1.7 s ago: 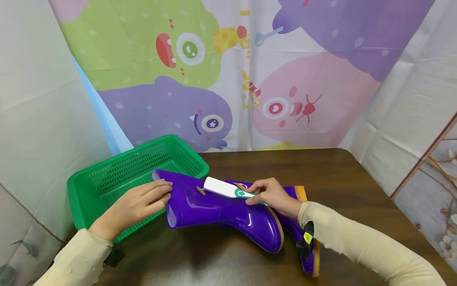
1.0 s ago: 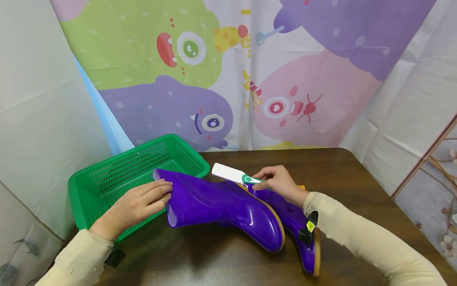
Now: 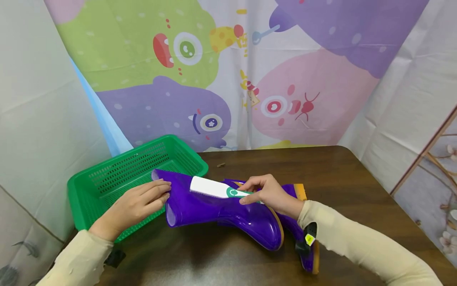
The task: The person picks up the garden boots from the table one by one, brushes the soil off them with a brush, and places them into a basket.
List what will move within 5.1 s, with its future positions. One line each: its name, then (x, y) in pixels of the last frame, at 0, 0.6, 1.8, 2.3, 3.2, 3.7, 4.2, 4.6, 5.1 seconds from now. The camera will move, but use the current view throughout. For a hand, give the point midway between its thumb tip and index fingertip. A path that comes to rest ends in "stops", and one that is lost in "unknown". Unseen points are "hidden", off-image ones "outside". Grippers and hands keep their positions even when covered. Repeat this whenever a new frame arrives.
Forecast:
purple rubber boot: (222, 207) (222, 206) (235, 198) (240, 200) (238, 193) (237, 195) (236, 189) (232, 176) (222, 166)
white and green scrub brush: (221, 191) (226, 193) (263, 172) (277, 171) (293, 172) (301, 173) (303, 172) (305, 170) (306, 171)
left hand: (167, 196) (167, 195) (192, 166) (200, 157) (214, 139) (222, 138) (218, 130) (217, 119) (209, 105)
right hand: (237, 194) (241, 196) (272, 179) (284, 179) (298, 181) (304, 182) (307, 182) stops

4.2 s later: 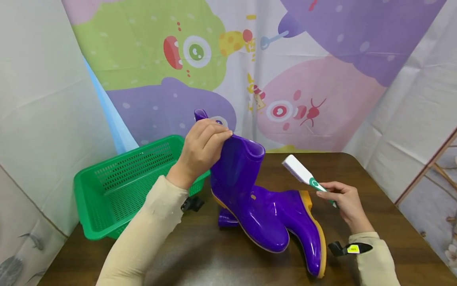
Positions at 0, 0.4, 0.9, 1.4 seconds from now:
purple rubber boot: (241, 191) (238, 178) (228, 167) hidden
left hand: (225, 132) (225, 121) (218, 107) unknown

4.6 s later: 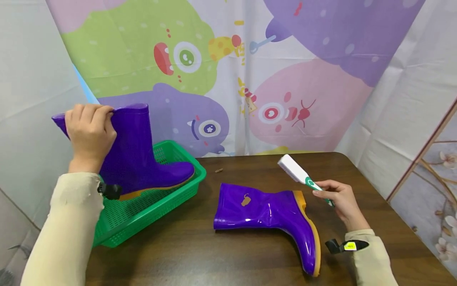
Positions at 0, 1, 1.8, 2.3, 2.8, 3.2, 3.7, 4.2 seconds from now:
purple rubber boot: (131, 156) (132, 175) (130, 173) (132, 172) (131, 167) (129, 165) stops
left hand: (113, 110) (111, 132) (112, 128) (119, 131) (125, 140) (125, 150) (128, 156) (129, 153)

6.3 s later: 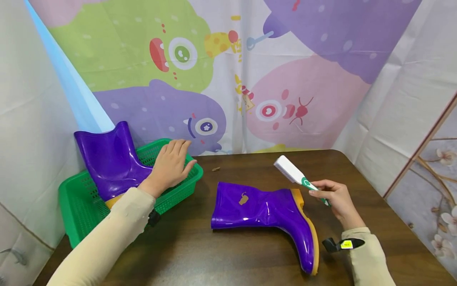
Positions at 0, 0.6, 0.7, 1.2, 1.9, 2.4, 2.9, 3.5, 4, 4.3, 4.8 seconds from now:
left hand: (193, 151) (214, 170) (217, 173) (221, 188) (220, 200) (220, 201) (220, 201) (219, 199) (219, 198) (218, 196) (221, 192)

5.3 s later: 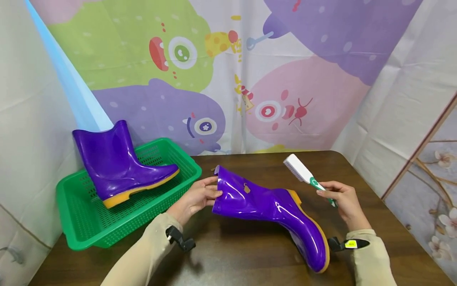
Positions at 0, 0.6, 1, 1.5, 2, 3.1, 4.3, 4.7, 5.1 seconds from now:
purple rubber boot: (272, 207) (259, 198) (250, 195) (246, 197) (244, 199) (242, 199) (239, 202) stops
white and green scrub brush: (308, 176) (311, 176) (310, 175) (305, 175) (300, 174) (265, 172) (237, 185) (241, 188) (249, 185)
left hand: (221, 183) (215, 169) (209, 164) (201, 169) (199, 175) (197, 178) (193, 180) stops
right hand: (310, 186) (314, 185) (313, 184) (309, 184) (304, 182) (274, 179) (249, 189) (252, 190) (260, 188)

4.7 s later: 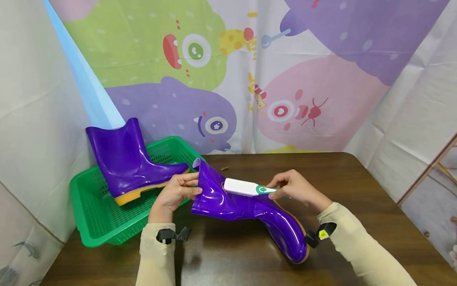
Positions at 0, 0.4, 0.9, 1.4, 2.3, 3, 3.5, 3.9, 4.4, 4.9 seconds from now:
white and green scrub brush: (253, 189) (261, 187) (264, 180) (257, 169) (256, 189) (267, 180) (260, 170) (247, 186) (253, 192) (261, 195)
right hand: (265, 191) (273, 190) (274, 184) (268, 175) (268, 191) (277, 183) (271, 175) (261, 188) (267, 195) (274, 196)

